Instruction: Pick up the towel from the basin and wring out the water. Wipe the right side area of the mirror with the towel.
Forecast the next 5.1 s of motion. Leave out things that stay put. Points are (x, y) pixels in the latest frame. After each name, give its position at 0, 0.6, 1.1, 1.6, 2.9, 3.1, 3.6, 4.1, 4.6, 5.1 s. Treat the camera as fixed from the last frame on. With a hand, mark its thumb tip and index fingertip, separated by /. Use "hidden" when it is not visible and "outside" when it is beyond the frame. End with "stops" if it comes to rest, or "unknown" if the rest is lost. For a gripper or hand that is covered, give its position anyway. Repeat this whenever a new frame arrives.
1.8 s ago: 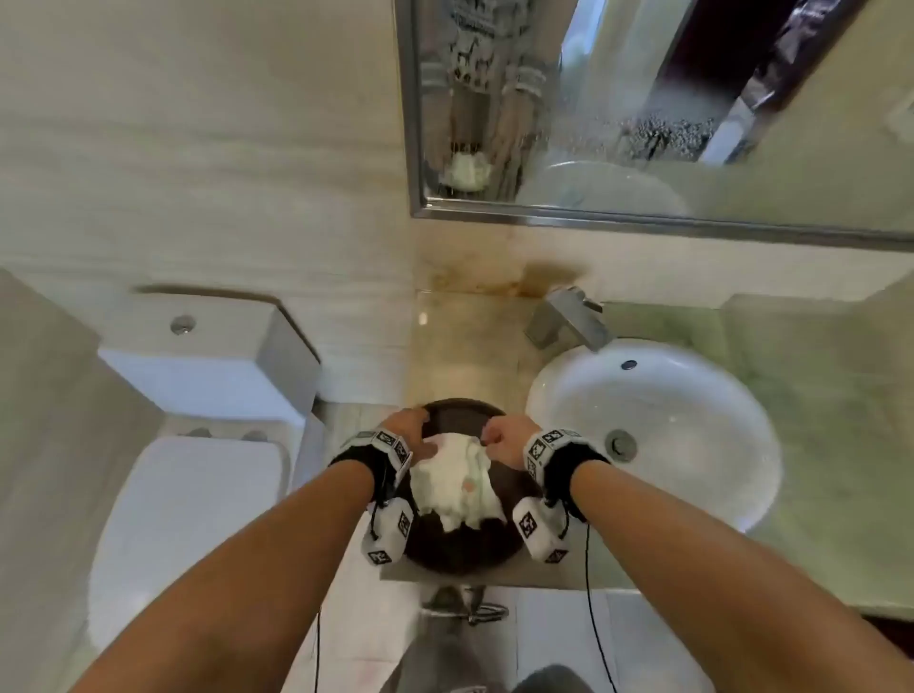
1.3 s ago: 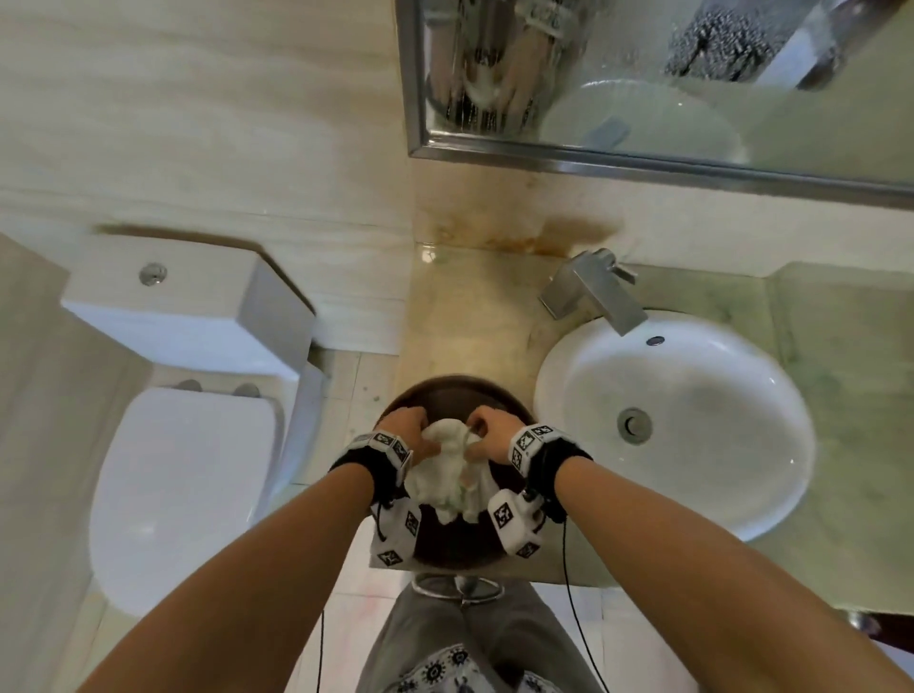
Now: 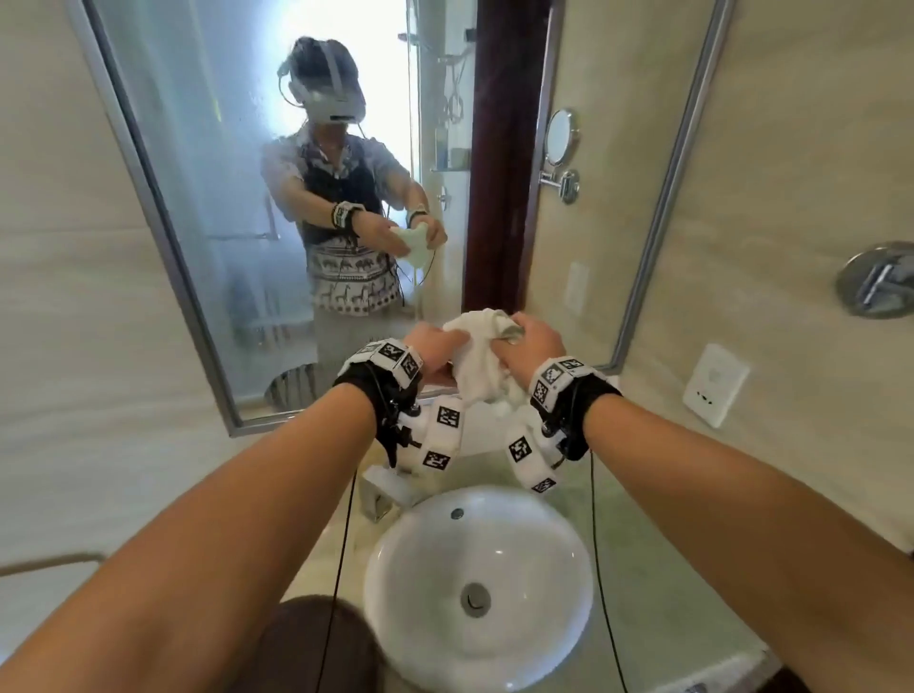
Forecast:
white towel: (481, 357) (647, 260) (728, 65) outside (608, 19) (604, 60) outside (594, 72) outside outside
left hand: (466, 339)/(462, 353) (630, 192)/(607, 242) (644, 65)/(619, 32) (595, 46)/outside (577, 69)/outside (570, 87)/outside (555, 88)/outside (562, 89)/outside (570, 41)/outside (577, 50)/outside
right hand: (497, 339)/(504, 342) (650, 233)/(640, 238) (736, 51)/(722, 40) outside (618, 45)/(614, 4) (622, 78)/(608, 41) outside (607, 98)/(596, 60) (719, 6)/outside outside

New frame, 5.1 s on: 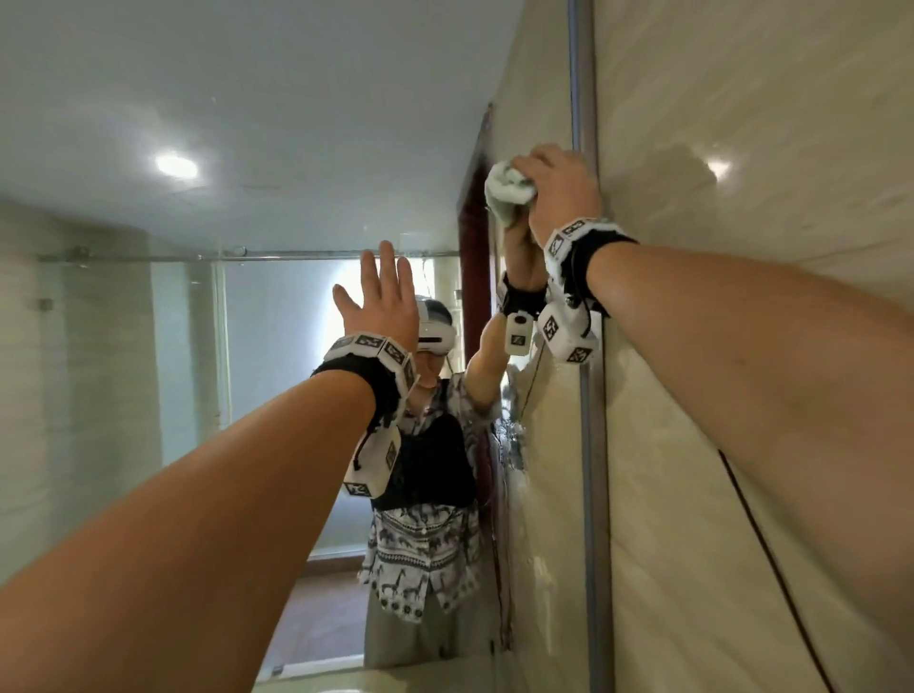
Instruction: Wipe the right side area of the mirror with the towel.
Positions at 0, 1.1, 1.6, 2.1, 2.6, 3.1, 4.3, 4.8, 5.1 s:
white towel: (510, 189) (548, 334) (533, 368) (540, 501) (545, 404) (497, 367) (454, 320) (457, 493) (507, 500)
left hand: (417, 342)/(395, 257) (428, 452)/(371, 335) (427, 450)/(373, 333) (432, 489)/(380, 392) (423, 516)/(377, 402) (420, 514)/(380, 403) (428, 543)/(378, 433) (423, 534)/(376, 439) (442, 561)/(398, 464)
right hand: (530, 195)/(514, 171) (565, 360)/(560, 321) (553, 393)/(541, 360) (559, 539)/(542, 496) (554, 415)/(553, 390) (513, 380)/(500, 354) (466, 340)/(455, 305) (480, 505)/(452, 481) (529, 512)/(504, 483)

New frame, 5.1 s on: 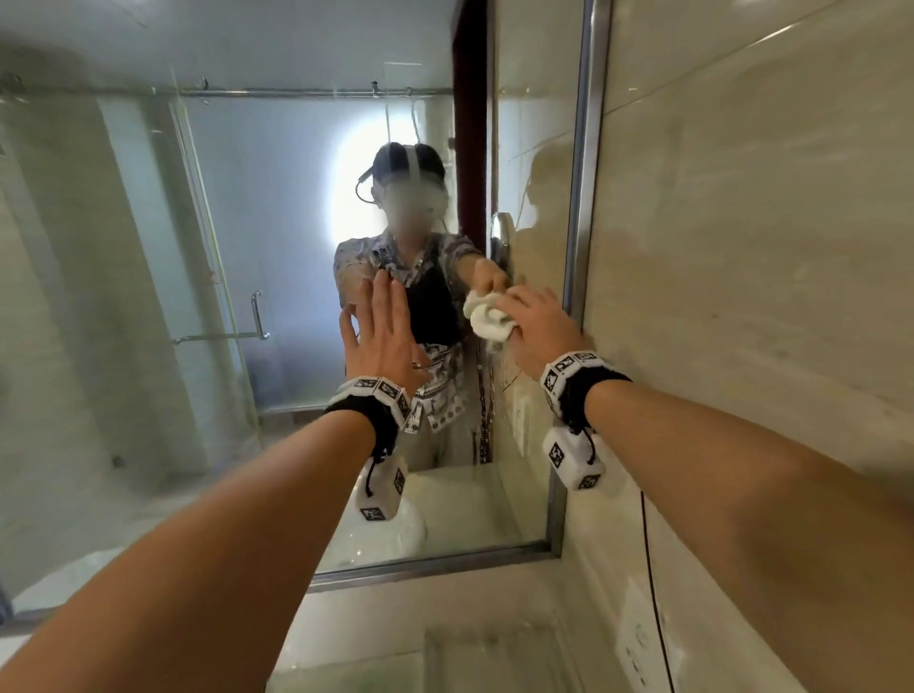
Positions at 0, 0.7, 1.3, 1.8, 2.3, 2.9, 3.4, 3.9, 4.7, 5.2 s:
white towel: (491, 317) (518, 325) (522, 385) (480, 322) (476, 454) (517, 324) (514, 400) (509, 451) (476, 380) (470, 462)
left hand: (433, 369)/(390, 284) (436, 390)/(410, 300) (439, 400)/(406, 317) (429, 405)/(406, 322) (441, 412)/(405, 323) (442, 430)/(408, 350) (446, 436)/(409, 353) (445, 436)/(408, 353) (429, 459)/(396, 390) (424, 458)/(394, 391)
right hand: (511, 327)/(489, 303) (530, 346)/(520, 318) (534, 400)/(526, 374) (494, 342)/(485, 311) (486, 474)/(471, 450) (528, 341)/(517, 309) (521, 417)/(516, 391) (521, 474)/(513, 451) (492, 400)/(478, 366) (481, 476)/(466, 451)

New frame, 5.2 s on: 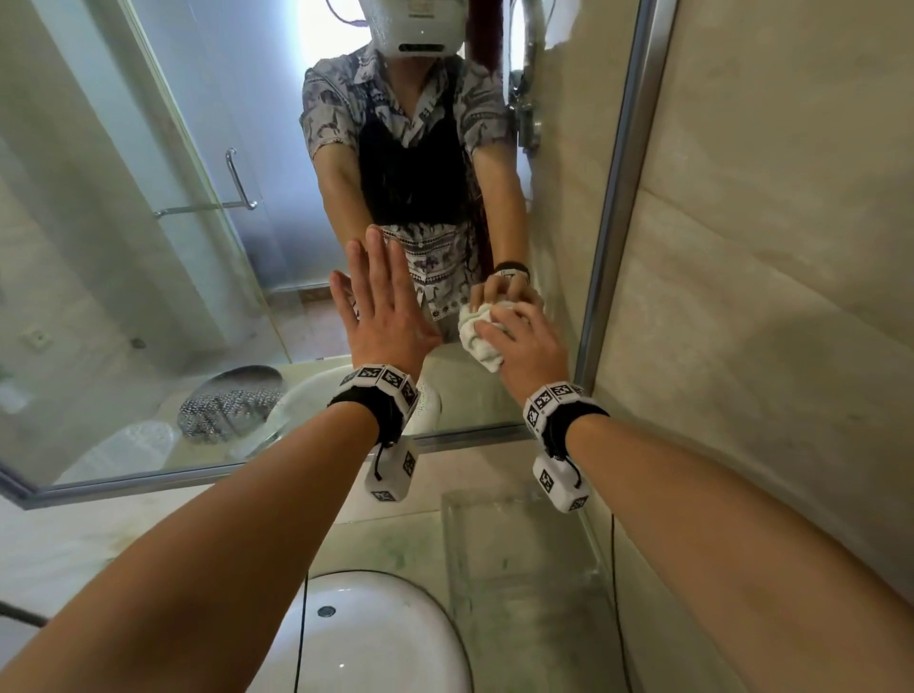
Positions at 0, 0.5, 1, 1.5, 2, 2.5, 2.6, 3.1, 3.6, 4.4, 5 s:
white towel: (484, 336) (509, 394) (543, 309) (522, 399) (549, 411) (500, 403) (495, 400) (490, 293) (443, 391) (437, 303) (404, 440)
left hand: (430, 332)/(385, 250) (432, 338)/(392, 261) (461, 355)/(407, 280) (463, 354)/(408, 283) (455, 356)/(403, 286) (422, 358)/(370, 292) (421, 360)/(371, 292) (396, 354)/(328, 284) (398, 348)/(329, 287) (364, 358)/(298, 296) (365, 353)/(302, 297)
right hand: (498, 350)/(479, 323) (534, 410)/(513, 382) (544, 331)/(547, 297) (528, 423)/(528, 394) (555, 415)/(567, 400) (492, 405)/(524, 404) (491, 400)/(523, 400) (494, 318)/(502, 278) (453, 414)/(441, 380) (455, 329)/(448, 282) (414, 453)/(405, 437)

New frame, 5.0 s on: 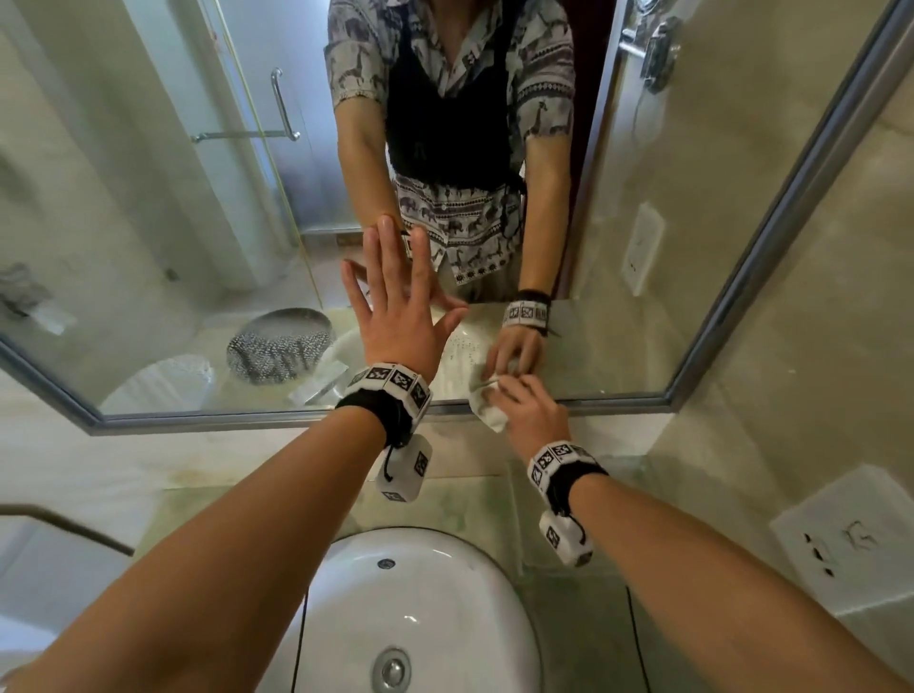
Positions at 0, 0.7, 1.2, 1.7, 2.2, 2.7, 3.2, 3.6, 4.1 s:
white towel: (488, 404) (524, 271) (464, 375) (455, 414) (476, 268) (418, 415) (442, 309) (387, 362) (384, 409)
left hand: (470, 306)/(410, 235) (424, 306)/(365, 233) (432, 301)/(369, 238) (431, 304)/(369, 239) (383, 297)/(308, 228) (386, 302)/(314, 232) (357, 301)/(278, 235) (336, 296)/(255, 234) (328, 303)/(261, 232)
right hand: (499, 419)/(490, 401) (543, 305)/(545, 251) (487, 372)/(459, 367) (458, 427)/(449, 406) (496, 306)/(492, 249) (427, 439)/(417, 421) (460, 337)/(455, 288) (411, 364)/(384, 348) (397, 413)/(380, 400)

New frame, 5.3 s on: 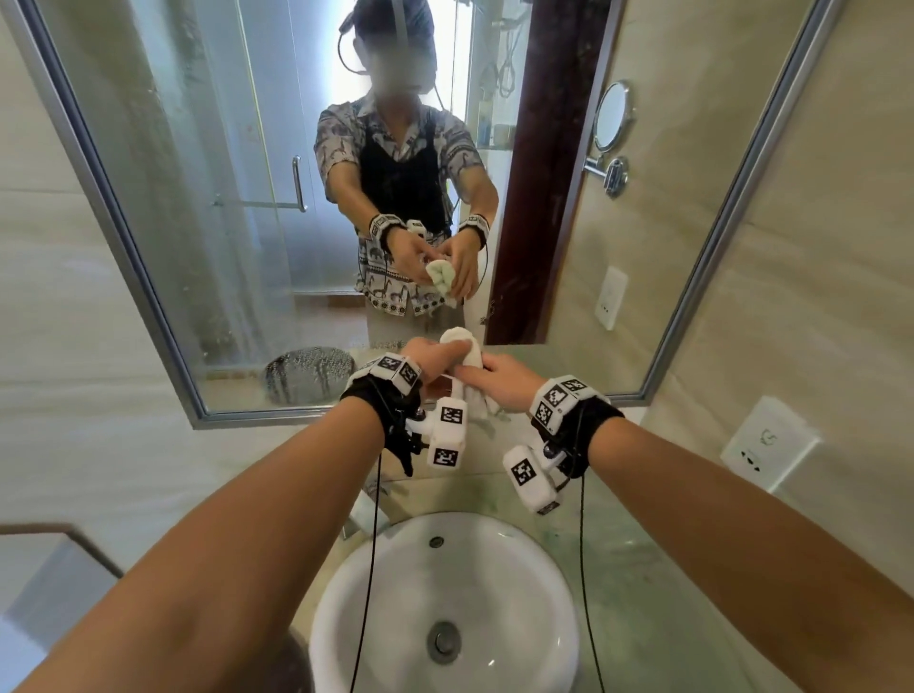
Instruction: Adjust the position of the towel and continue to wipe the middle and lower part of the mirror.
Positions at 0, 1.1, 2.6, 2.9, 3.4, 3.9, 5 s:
white towel: (461, 354) (514, 368) (510, 353) (506, 335) (511, 347) (538, 291) (490, 357)
left hand: (471, 346)/(462, 362) (511, 356)/(506, 352) (499, 335)/(497, 344) (499, 302)/(521, 320) (510, 335)/(506, 340) (452, 316)/(423, 263) (459, 314)/(414, 266)
right hand: (452, 368)/(456, 377) (516, 343)/(512, 334) (509, 331)/(522, 325) (499, 323)/(500, 328) (511, 329)/(508, 319) (556, 298)/(551, 275) (503, 376)/(483, 347)

